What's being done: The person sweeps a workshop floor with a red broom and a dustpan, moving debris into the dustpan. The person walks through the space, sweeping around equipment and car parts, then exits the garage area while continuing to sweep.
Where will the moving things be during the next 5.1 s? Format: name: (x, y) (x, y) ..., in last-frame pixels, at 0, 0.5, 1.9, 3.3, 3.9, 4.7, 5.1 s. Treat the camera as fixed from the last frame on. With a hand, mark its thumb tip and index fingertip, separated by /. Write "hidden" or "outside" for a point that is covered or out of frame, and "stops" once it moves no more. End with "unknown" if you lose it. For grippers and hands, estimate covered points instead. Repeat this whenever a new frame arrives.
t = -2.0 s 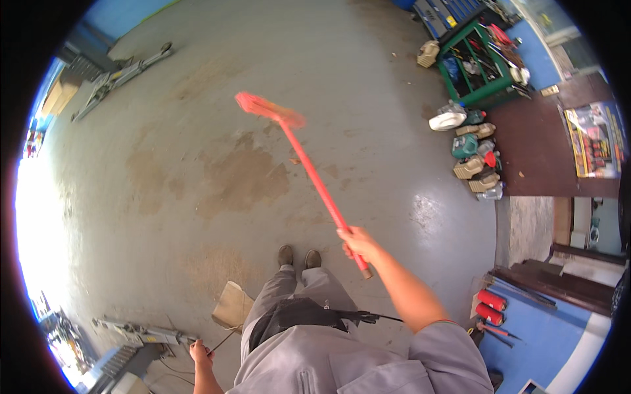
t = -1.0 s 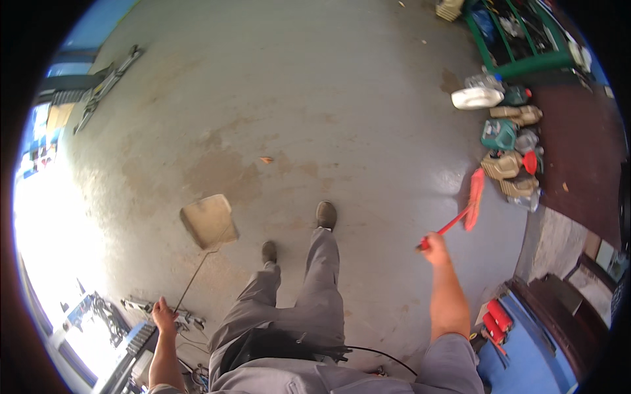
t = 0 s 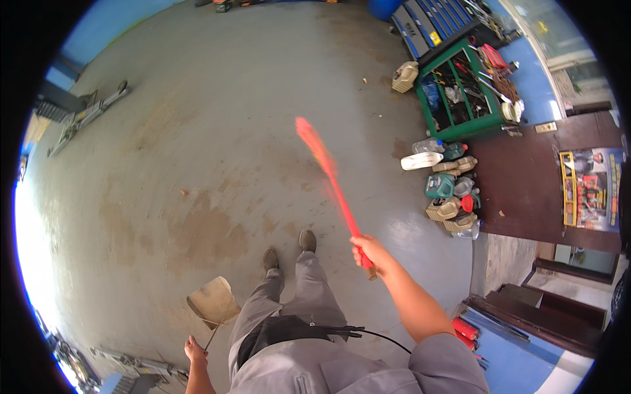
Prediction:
red broom: (335, 185) (422, 200) (355, 94) (333, 3) (371, 16) outside outside
long-handled beige dustpan: (214, 302) (227, 230) (264, 172) (316, 99) (296, 70) (283, 39) (290, 26)
left hand: (189, 336)/(194, 341) (176, 302)/(185, 311) (222, 233)/(232, 243) (289, 126)/(304, 134) (280, 84)/(292, 90) (268, 39)/(280, 43) (301, 16)/(316, 19)
right hand: (353, 239)/(353, 242) (403, 212)/(405, 214) (332, 117)/(332, 119) (357, 16)/(359, 19) (357, 28)/(358, 28) outside outside

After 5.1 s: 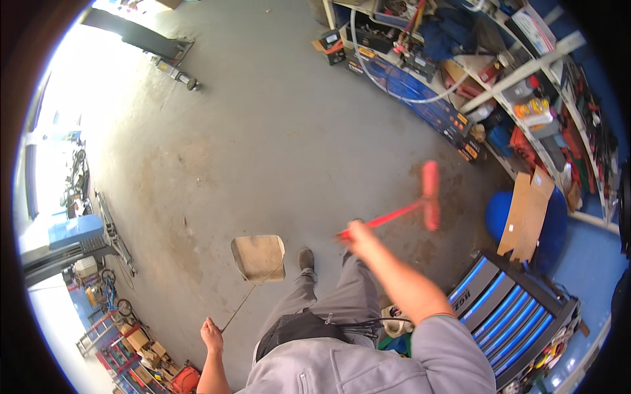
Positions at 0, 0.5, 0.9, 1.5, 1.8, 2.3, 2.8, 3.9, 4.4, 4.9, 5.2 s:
red broom: (402, 212) (241, 160) (399, 147) (215, 111) (204, 84) (254, 82) (204, 37) outside (198, 12) outside outside
long-handled beige dustpan: (258, 259) (265, 276) (248, 245) (208, 200) (209, 196) (216, 179) (215, 161) (191, 81) (197, 65) (208, 49) (199, 48)
left hand: (207, 317)/(215, 328) (222, 324)/(230, 335) (213, 286)/(218, 297) (182, 259)/(187, 266) (183, 243)/(188, 254) (180, 243)/(186, 253) (183, 205)/(187, 217) (160, 113)/(162, 118) (163, 82)/(164, 86) (171, 71)/(171, 75) (167, 70)/(167, 74)
right hand: (349, 227)/(348, 228) (286, 194)/(283, 199) (361, 149)/(364, 149) (198, 139)/(199, 140) (212, 96)/(214, 96) (224, 116)/(227, 116) (210, 53)/(214, 53) (222, 3)/(222, 4) (201, 12)/(202, 11) outside outside

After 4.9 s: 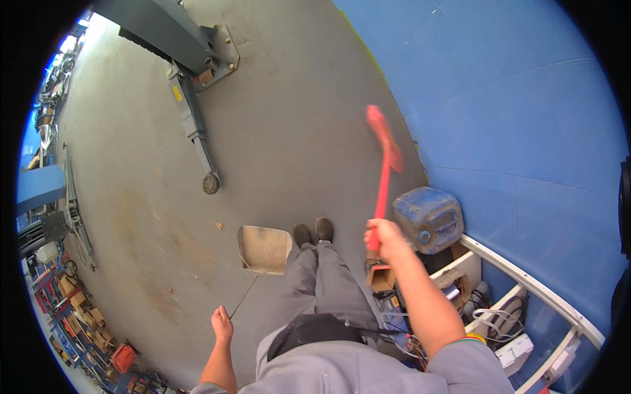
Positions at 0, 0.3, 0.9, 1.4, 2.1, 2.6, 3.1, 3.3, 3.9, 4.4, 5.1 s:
red broom: (385, 175) (391, 188) (290, 125) (278, 77) outside (295, 1) outside outside (252, 19) (187, 69) (219, 117)
long-handled beige dustpan: (264, 250) (250, 238) (230, 257) (238, 200) (244, 90) (242, 82) (255, 110) (262, 119) (250, 122) (232, 149) (322, 239)
left hand: (220, 306)/(224, 318) (215, 306)/(219, 318) (213, 297)/(220, 305) (220, 271)/(229, 285) (224, 147)/(230, 161) (243, 122)/(253, 134) (278, 149)/(290, 158) (291, 155)/(304, 160) (282, 155)/(296, 160) (289, 192)/(303, 194) (372, 255)/(385, 250)
right hand: (371, 222)/(371, 227) (368, 237)/(366, 238) (320, 175)/(323, 178) (281, 123)/(283, 125) outside (316, 27)/(320, 27) outside (244, 0)/(248, 1) (296, 24)/(299, 23) (213, 67)/(215, 66) (281, 122)/(283, 120)

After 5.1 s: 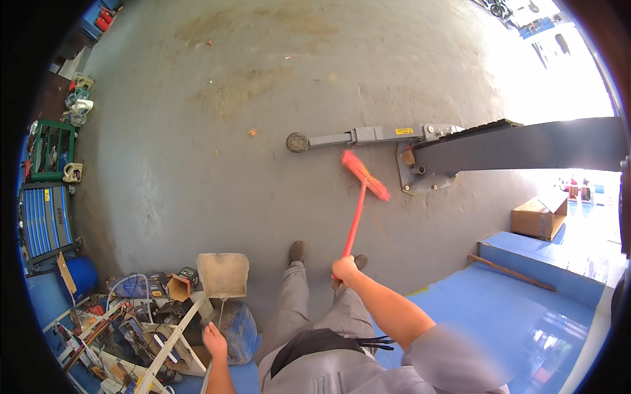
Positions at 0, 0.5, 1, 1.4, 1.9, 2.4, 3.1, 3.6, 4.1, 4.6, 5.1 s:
red broom: (359, 207) (396, 250) (384, 239) (240, 182) (211, 66) (161, 146) (338, 40) (177, 92) (238, 60) (254, 30) (136, 90)
long-handled beige dustpan: (223, 275) (240, 271) (231, 210) (172, 168) (119, 189) (143, 217) (180, 171) (178, 151) (163, 140) (158, 127) (166, 116)
left hand: (211, 323)/(214, 330) (196, 312)/(203, 319) (156, 272)/(164, 285) (113, 231)/(117, 243) (97, 240)/(102, 249) (109, 274)/(118, 281) (147, 245)/(160, 249) (147, 213)/(154, 216) (135, 192)/(140, 194) (139, 177)/(147, 177) (144, 149)/(152, 143)
right hand: (332, 270)/(334, 270) (388, 297)/(385, 299) (338, 257)/(340, 258) (186, 195)/(185, 194) (216, 80)/(216, 80) (208, 163)/(216, 164) (394, 22)/(408, 24) (242, 75)/(248, 79) (300, 26)/(314, 26) outside (173, 73)/(178, 75)

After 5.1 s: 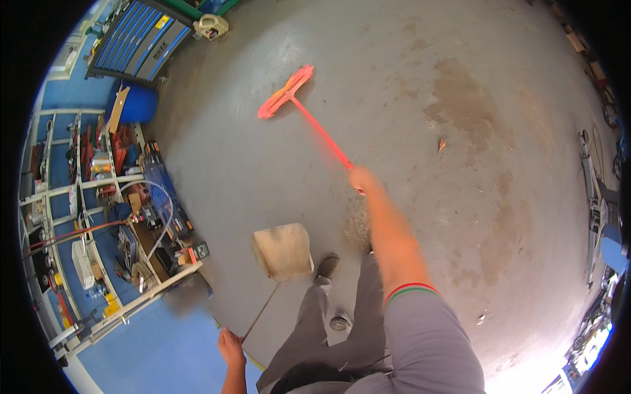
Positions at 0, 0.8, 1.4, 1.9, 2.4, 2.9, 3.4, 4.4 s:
red broom: (311, 120) (436, 177) (239, 29) (408, 110) (492, 163) (348, 16) (544, 189) (496, 66)
long-handled beige dustpan: (283, 252) (279, 183) (268, 131) (279, 136) (279, 93) (310, 65) (363, 52) (399, 10)
left hand: (223, 327)/(231, 338) (236, 247)/(244, 259) (234, 210)/(243, 224) (230, 190)/(231, 204) (230, 144)/(228, 158) (223, 106)/(224, 121) (291, 59)/(287, 72) outside
right hand: (357, 184)/(359, 188) (511, 307)/(512, 317) (266, 47)/(269, 53) (505, 164)/(518, 179) (569, 265)/(573, 285) (399, 59)/(403, 69) (583, 252)/(585, 270) (558, 120)/(563, 138)

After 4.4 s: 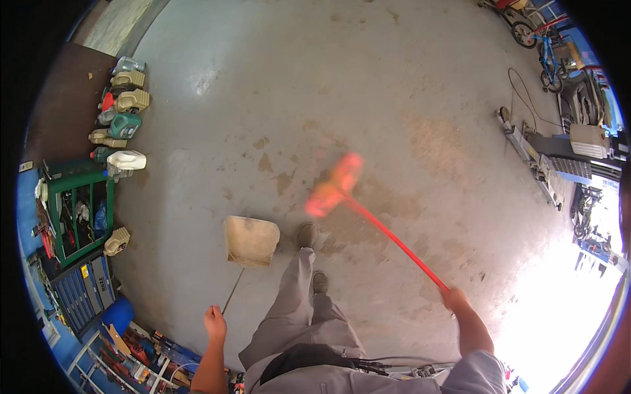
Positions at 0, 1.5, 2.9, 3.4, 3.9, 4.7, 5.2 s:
red broom: (373, 219) (525, 257) (551, 163) (541, 105) (516, 71) (507, 76) (535, 218)
long-handled beige dustpan: (251, 241) (406, 157) (497, 112) (483, 44) (461, 24) (482, 49) (514, 86)
left hand: (215, 305)/(218, 316) (354, 181)/(353, 196) (491, 89)/(492, 100) (476, 23)/(482, 29) outside/(454, 0) (470, 10)/(472, 13) (518, 58)/(518, 63)
right hand: (440, 288)/(447, 295) (537, 302)/(536, 311) (553, 222)/(551, 229) (527, 101)/(525, 99) (506, 69)/(505, 66) (517, 116)/(513, 126) (547, 262)/(544, 273)

